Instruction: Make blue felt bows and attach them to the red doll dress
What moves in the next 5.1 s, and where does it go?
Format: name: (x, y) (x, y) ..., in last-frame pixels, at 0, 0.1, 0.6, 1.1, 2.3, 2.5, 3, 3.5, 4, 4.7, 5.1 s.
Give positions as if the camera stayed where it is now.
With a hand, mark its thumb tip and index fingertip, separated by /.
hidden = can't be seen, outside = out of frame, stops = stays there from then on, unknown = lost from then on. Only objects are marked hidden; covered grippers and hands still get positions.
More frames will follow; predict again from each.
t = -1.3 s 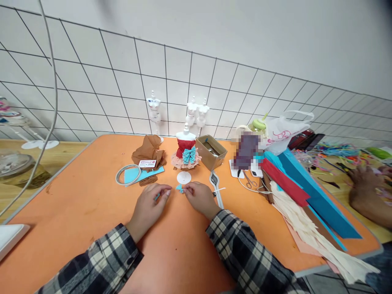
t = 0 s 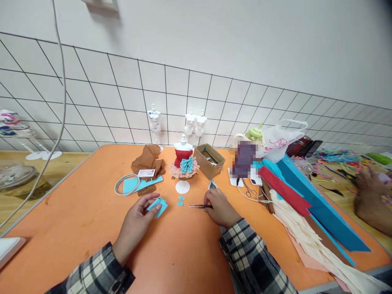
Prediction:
folded blue felt strip: (157, 207) (161, 207) (173, 213) (175, 213) (173, 209) (173, 214) (172, 225) (173, 224) (175, 225) (162, 205) (168, 206)
black thread snips: (201, 207) (200, 205) (193, 207) (190, 210) (194, 211) (196, 206) (188, 217) (192, 216) (198, 208) (186, 212) (178, 215)
left hand: (163, 203)/(160, 197) (165, 204)/(162, 200) (173, 208)/(175, 213) (173, 210)/(179, 216) (174, 213)/(173, 212) (176, 215)/(169, 217) (180, 222)/(180, 218) (179, 222)/(173, 226) (177, 225)/(175, 231) (168, 205)/(168, 203) (172, 209)/(173, 211)
right hand: (207, 207)/(205, 205) (207, 204)/(205, 203) (185, 214)/(182, 206) (181, 215)/(179, 212) (189, 214)/(182, 208) (187, 210)/(186, 201) (179, 220)/(178, 225) (185, 219)/(184, 222) (191, 212)/(192, 217) (186, 210)/(185, 222) (180, 214)/(176, 228)

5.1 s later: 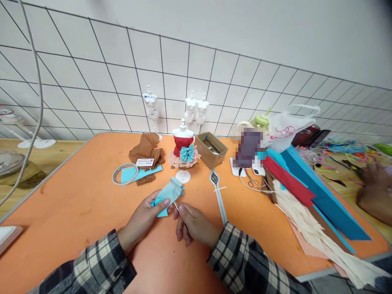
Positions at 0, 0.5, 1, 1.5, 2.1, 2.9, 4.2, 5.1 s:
folded blue felt strip: (167, 197) (168, 201) (167, 202) (168, 201) (167, 204) (168, 205) (167, 208) (166, 209)

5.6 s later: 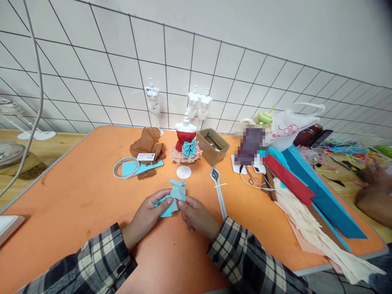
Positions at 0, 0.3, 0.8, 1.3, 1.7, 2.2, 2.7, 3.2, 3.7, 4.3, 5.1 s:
folded blue felt strip: (167, 206) (168, 208) (167, 208) (165, 208) (166, 207) (166, 212) (167, 211) (166, 211) (157, 199) (150, 187) (147, 188)
blue felt square: hidden hidden hidden hidden hidden (178, 191) (179, 189) (179, 190) (175, 210) stops
black thread snips: (178, 203) (177, 204) (175, 203) (177, 203) hidden hidden hidden hidden (191, 205) (186, 215) (205, 200)
left hand: (174, 199)/(177, 193) (175, 201)/(178, 195) (176, 201)/(179, 197) (172, 198)/(177, 191) (173, 197)/(177, 192) (174, 201)/(176, 195) (175, 202)/(175, 194) (175, 202)/(176, 195) (167, 191)/(169, 191) (158, 190)/(159, 176) (175, 216)/(178, 217)
right hand: (178, 201)/(178, 209) (178, 201)/(179, 210) (177, 202)/(179, 210) (177, 201)/(179, 210) (177, 201)/(177, 209) (176, 203)/(177, 210) (177, 200)/(179, 210) (177, 200)/(180, 211) (182, 214)/(184, 213) (183, 212)/(180, 212) (199, 196)/(198, 189)

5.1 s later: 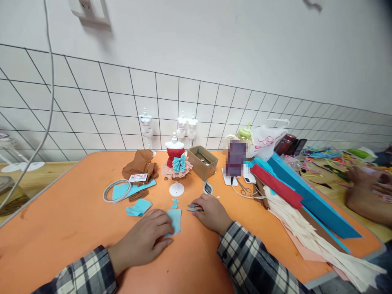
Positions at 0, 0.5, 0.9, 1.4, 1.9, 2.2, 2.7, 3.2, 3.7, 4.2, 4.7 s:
blue felt square: (174, 221) (172, 216) (165, 219) (166, 224) stops
black thread snips: (195, 208) (200, 216) stops
long white tape strip: (216, 197) (216, 197) (216, 197) (216, 197) (214, 200) (214, 199) (181, 225) (179, 230) (177, 233) (175, 234) (184, 217)
left hand: (169, 236)/(172, 238) (171, 230)/(173, 235) (170, 229)/(172, 232) (170, 229)/(168, 234) (172, 233)/(174, 234) (173, 233)/(175, 236) (174, 233)/(180, 221) (172, 232)/(176, 234) (172, 232)/(176, 234) (173, 228)/(174, 238) (179, 244)/(184, 214)
right hand: (193, 213)/(192, 206) (181, 224)/(179, 222) (175, 229)/(174, 226) (185, 216)/(181, 214) (217, 196)/(219, 199) (216, 198)/(217, 200) (185, 231)/(186, 228) (184, 231)/(182, 226) (179, 232)/(178, 230) (180, 242)/(176, 245) (188, 214)/(200, 187)

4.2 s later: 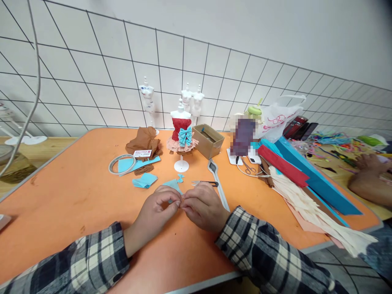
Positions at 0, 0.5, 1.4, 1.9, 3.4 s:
blue felt square: (172, 186) (172, 186) (172, 186) (172, 186) (170, 202)
long white tape strip: (181, 202) (189, 188) (193, 188) (210, 177) (217, 181)
left hand: (178, 196)/(179, 206) (185, 211)/(189, 185) (183, 206)/(190, 184) (180, 205)/(191, 187) (174, 188)/(178, 198)
right hand: (186, 209)/(182, 211) (194, 185)/(205, 163) (198, 183)/(203, 161) (211, 175)/(213, 160) (187, 196)/(174, 190)

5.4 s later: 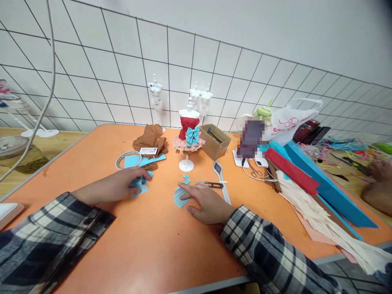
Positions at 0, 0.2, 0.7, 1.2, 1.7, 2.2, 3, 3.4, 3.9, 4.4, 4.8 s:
folded blue felt strip: hidden (143, 172) (150, 180) stops
short white tape backing: hidden hidden hidden hidden hidden (180, 195) (179, 187) (184, 193) (182, 188) (187, 199) (198, 183)
right hand: (190, 209)/(179, 184) (189, 210)/(179, 184) (189, 207)/(181, 180) (196, 198)/(181, 191) (194, 199)/(179, 196) (191, 204)/(177, 193) (193, 197)/(185, 176) (197, 187)/(190, 179) (188, 199)/(198, 165) (186, 200)/(199, 165) (199, 179)/(205, 155)

